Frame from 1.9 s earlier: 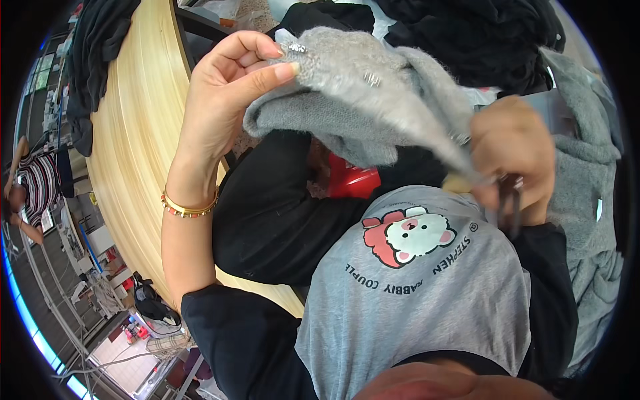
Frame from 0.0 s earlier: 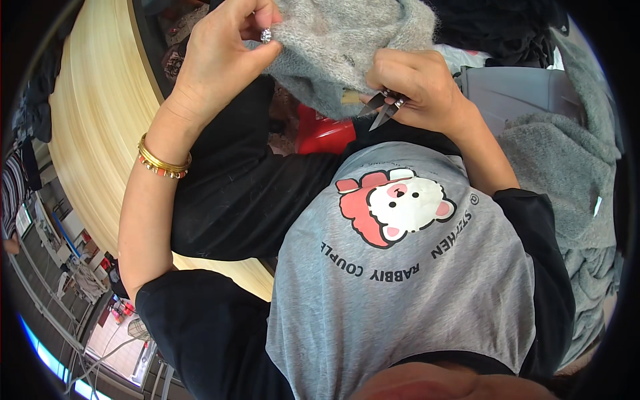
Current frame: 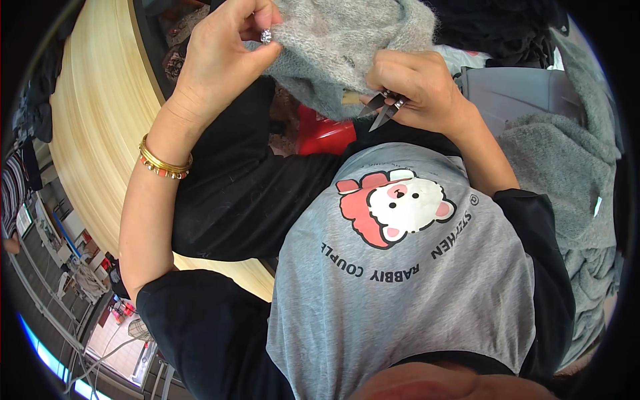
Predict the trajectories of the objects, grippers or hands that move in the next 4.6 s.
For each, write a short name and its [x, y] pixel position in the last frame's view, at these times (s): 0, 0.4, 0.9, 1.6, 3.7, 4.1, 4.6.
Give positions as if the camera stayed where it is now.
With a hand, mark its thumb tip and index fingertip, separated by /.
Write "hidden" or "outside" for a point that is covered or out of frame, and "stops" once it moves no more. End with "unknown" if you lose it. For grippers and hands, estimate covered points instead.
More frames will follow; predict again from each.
metal thread snips: [386, 105] [381, 101] [400, 65] [452, 61] [426, 40] [552, 22] hidden
fuzzy gray cardigan: [340, 48] [338, 48] [343, 48] [356, 38] [123, 113] [83, 162] [83, 162]
left hand: [272, 45]/[249, 31] [270, 58]/[293, 32] [302, 57]/[316, 39] [254, 34]/[257, 22] [133, 148]/[115, 128] outside [108, 43]/[105, 34]
right hand: [368, 98]/[383, 88] [373, 89]/[381, 79] [388, 74]/[365, 21] [442, 46]/[434, 21] [422, 23]/[407, 11] unknown

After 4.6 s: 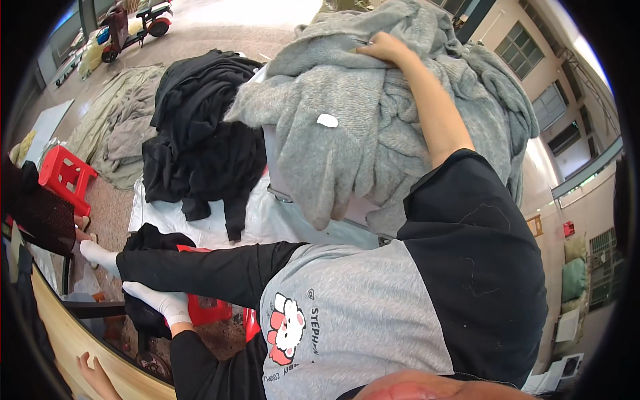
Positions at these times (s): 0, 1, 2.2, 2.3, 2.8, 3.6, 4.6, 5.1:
metal thread snips: [366, 44] [185, 335] [202, 249] [205, 245] [206, 240] [203, 236] [179, 282] [165, 303]
fuzzy gray cardigan: [360, 42] [265, 189] [195, 294] [201, 294] [211, 292] [215, 293] [200, 304] [202, 304]
left hand: [90, 361]/[83, 355] [288, 152]/[285, 109] [125, 371]/[124, 361] [121, 366]/[119, 355] [166, 324]/[167, 315] [197, 309]/[182, 315] [162, 316]/[162, 315] [156, 323]/[161, 322]
right hand: [354, 54]/[372, 49] [214, 357]/[202, 356] [208, 257]/[183, 252] [208, 251]/[182, 245] [210, 245]/[185, 243] [201, 247]/[187, 240] [186, 288]/[167, 281] [172, 306]/[153, 297]

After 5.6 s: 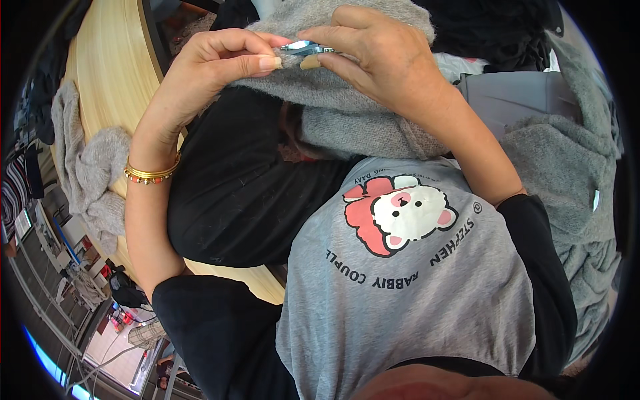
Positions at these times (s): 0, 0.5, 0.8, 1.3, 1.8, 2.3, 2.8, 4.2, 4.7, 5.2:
metal thread snips: [306, 48] [304, 50] [394, 19] [417, 24] [398, 31] [366, 31] [361, 36] [385, 31] stops
fuzzy gray cardigan: [345, 95] [345, 96] [365, 87] [365, 93] [361, 89] [357, 87] [353, 85] [358, 88] stops
left hand: [271, 63]/[277, 65] [274, 63]/[273, 70] [272, 58]/[259, 61] [332, 63]/[335, 51] [317, 63]/[312, 59] [312, 38]/[307, 41] [307, 30]/[303, 36] [325, 56]/[325, 42] [325, 54]/[324, 46] [313, 46]/[311, 43]
right hand: [325, 61]/[309, 36] [325, 63]/[316, 44] [375, 33]/[374, 11] [389, 26]/[395, 5] [380, 37]/[384, 21] [360, 43]/[353, 20] [353, 50]/[350, 30] [380, 43]/[374, 21] stops

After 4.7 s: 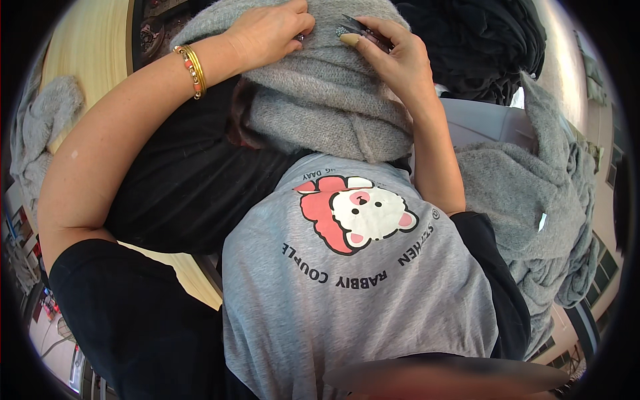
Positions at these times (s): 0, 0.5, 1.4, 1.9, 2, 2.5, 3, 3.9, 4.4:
metal thread snips: [367, 33] [369, 32] [352, 20] [326, 6] [327, 7] [322, 10] [406, 12] [400, 31] [376, 31]
fuzzy gray cardigan: [322, 80] [322, 81] [325, 78] [322, 73] [321, 74] [324, 79] [330, 74] [336, 80] [334, 81]
left hand: [297, 42]/[299, 34] [288, 31]/[287, 28] outside/[294, 2] outside outside outside outside [343, 32]/[339, 26] [329, 12]/[326, 16]
right hand: [357, 39]/[360, 20] [358, 41]/[361, 23] [339, 28]/[339, 7] [326, 16]/[323, 3] [326, 15]/[324, 2] [325, 20]/[321, 8] [376, 17]/[375, 14] [391, 36]/[392, 22] [369, 38]/[367, 21]

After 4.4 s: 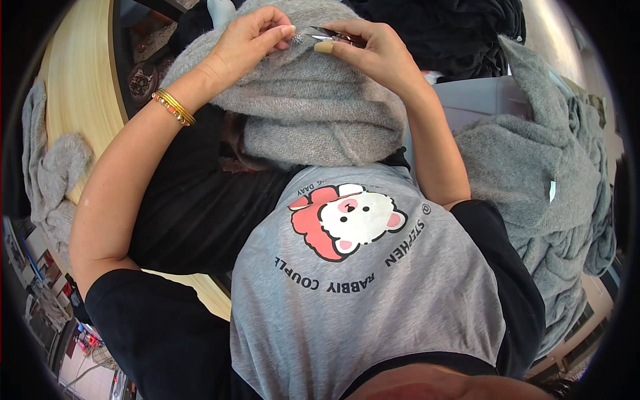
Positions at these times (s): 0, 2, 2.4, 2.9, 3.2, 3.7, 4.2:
metal thread snips: [336, 37] [318, 48] [402, 24] [400, 31] [384, 34] [357, 38] [347, 37]
fuzzy gray cardigan: [310, 95] [310, 101] [337, 88] [361, 84] [370, 85] stops
left hand: [287, 32]/[286, 35] [288, 34]/[288, 41] [309, 30]/[306, 27] [337, 41]/[342, 32] [336, 28]/[331, 27] [329, 19]/[326, 22] [328, 18]/[325, 21]
right hand: [330, 46]/[326, 29] [322, 57]/[313, 39] [378, 27]/[380, 21] [393, 29]/[388, 28] [376, 34]/[369, 28] [350, 44]/[344, 31] [342, 43]/[341, 31]

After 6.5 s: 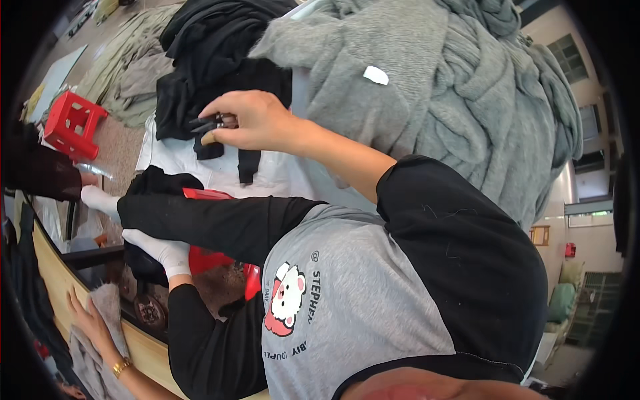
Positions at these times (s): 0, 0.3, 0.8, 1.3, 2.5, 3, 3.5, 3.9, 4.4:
metal thread snips: [212, 123] [275, 100] [342, 99] [282, 56] [197, 212] [213, 212] [215, 212] [180, 193] [173, 262]
fuzzy gray cardigan: [103, 340] [115, 357] stops
fuzzy gray cardigan: [365, 75] [365, 75] [333, 48] [133, 218] [198, 265] [197, 245] [184, 235] [147, 282] [158, 293]
left hand: [167, 162]/[159, 129] [241, 123]/[238, 87] [208, 117]/[212, 115] unknown
right hand: [211, 139]/[206, 117] [257, 119]/[239, 94] [307, 118]/[289, 90] [261, 71]/[253, 41] [195, 222]/[190, 222] [215, 219]/[197, 220] [214, 222]/[195, 222] [177, 215]/[152, 214] [178, 271]/[153, 276]

